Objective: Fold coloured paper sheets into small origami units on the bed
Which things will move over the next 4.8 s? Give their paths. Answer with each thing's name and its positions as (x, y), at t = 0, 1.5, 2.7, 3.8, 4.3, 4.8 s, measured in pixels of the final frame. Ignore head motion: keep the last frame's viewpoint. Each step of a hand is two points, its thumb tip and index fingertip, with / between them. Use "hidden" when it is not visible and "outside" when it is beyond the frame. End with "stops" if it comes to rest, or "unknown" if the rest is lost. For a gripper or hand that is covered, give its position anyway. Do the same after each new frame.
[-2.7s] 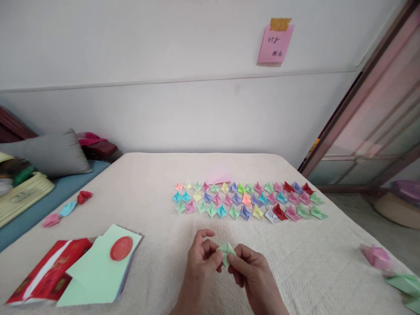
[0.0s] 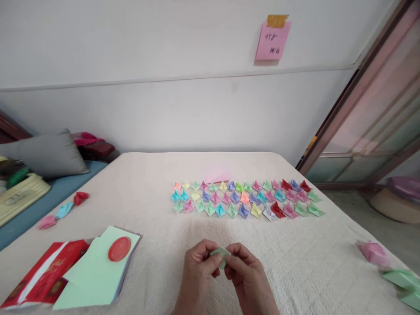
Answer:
small green origami boat: (221, 256) (228, 263) (230, 261) (225, 260) (225, 259) (222, 252)
left hand: (221, 254)/(222, 257) (228, 269)/(240, 280) (221, 260)/(220, 241) (231, 264)/(229, 272) (234, 262)/(228, 277) (226, 256)/(221, 269)
right hand: (225, 253)/(227, 256) (230, 260)/(231, 267) (231, 259)/(237, 270) (233, 260)/(236, 273) (230, 258)/(237, 275) (226, 250)/(231, 269)

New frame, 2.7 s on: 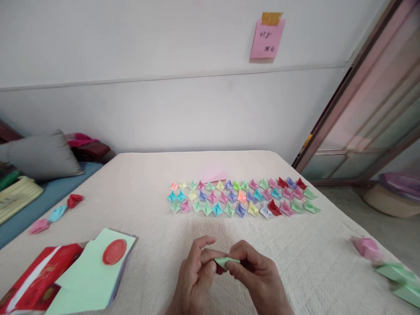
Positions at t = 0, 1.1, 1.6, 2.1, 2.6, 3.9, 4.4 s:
small green origami boat: (225, 262) (221, 260) (221, 260) (218, 253) (216, 251) (221, 255) (222, 256)
left hand: (217, 261)/(216, 242) (227, 264)/(224, 273) (229, 262)/(224, 277) (222, 256)/(217, 270) (220, 253)/(216, 268) (224, 255)/(223, 256) (216, 252)/(220, 253)
right hand: (226, 260)/(232, 270) (228, 260)/(231, 274) (226, 258)/(233, 275) (222, 250)/(227, 269) (219, 251)/(224, 269) (226, 246)/(216, 242) (224, 258)/(216, 246)

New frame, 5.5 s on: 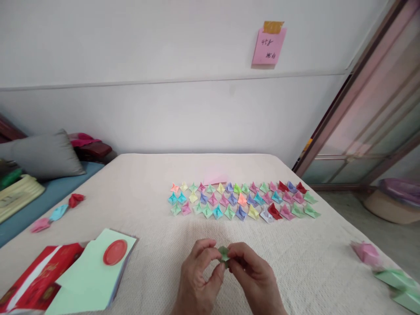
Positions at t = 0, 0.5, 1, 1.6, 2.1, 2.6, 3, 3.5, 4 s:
left hand: (218, 264)/(225, 259) (212, 258)/(219, 254) (217, 255)/(217, 248) (217, 252)/(215, 246) (215, 250)/(213, 245) (216, 255)/(217, 245) (217, 259)/(221, 248) (216, 252)/(213, 245) (211, 245)/(209, 241)
right hand: (228, 260)/(228, 262) (225, 260)/(225, 264) (224, 257)/(224, 261) (225, 259)/(219, 257) (227, 257)/(223, 256) (229, 260)/(223, 253) (233, 262)/(226, 252) (238, 261)/(229, 255) (236, 258)/(226, 261)

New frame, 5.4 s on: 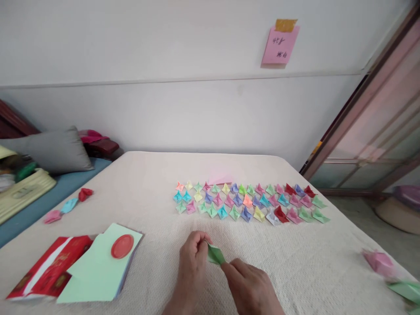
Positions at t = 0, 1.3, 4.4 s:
small green origami boat: (216, 255) (214, 260) (174, 207)
left hand: (206, 242)/(211, 244) (210, 253)/(213, 244) (159, 223)/(166, 220)
right hand: (232, 272)/(224, 277) (222, 279)/(214, 273) unknown

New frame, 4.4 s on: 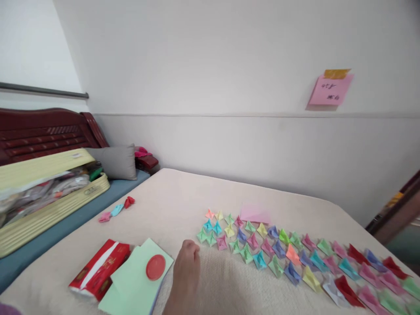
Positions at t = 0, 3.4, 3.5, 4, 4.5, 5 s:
left hand: (194, 253)/(201, 252) outside outside/(252, 309) unknown

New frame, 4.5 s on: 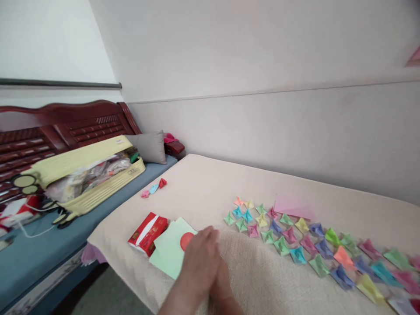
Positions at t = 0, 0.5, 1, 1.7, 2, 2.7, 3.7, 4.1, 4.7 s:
lavender paper sheet: hidden hidden (183, 274) (181, 272) (187, 267) (193, 264) outside outside outside
left hand: (214, 242)/(219, 232) (173, 282)/(186, 250) (178, 267)/(179, 275) (172, 258)/(176, 266) (174, 268)/(181, 259) (181, 271)/(183, 259) outside outside outside
right hand: (206, 253)/(199, 250) (205, 266)/(199, 265) (186, 278)/(183, 284) (185, 265)/(181, 277) (185, 272)/(181, 278) (200, 275)/(202, 282) outside outside outside

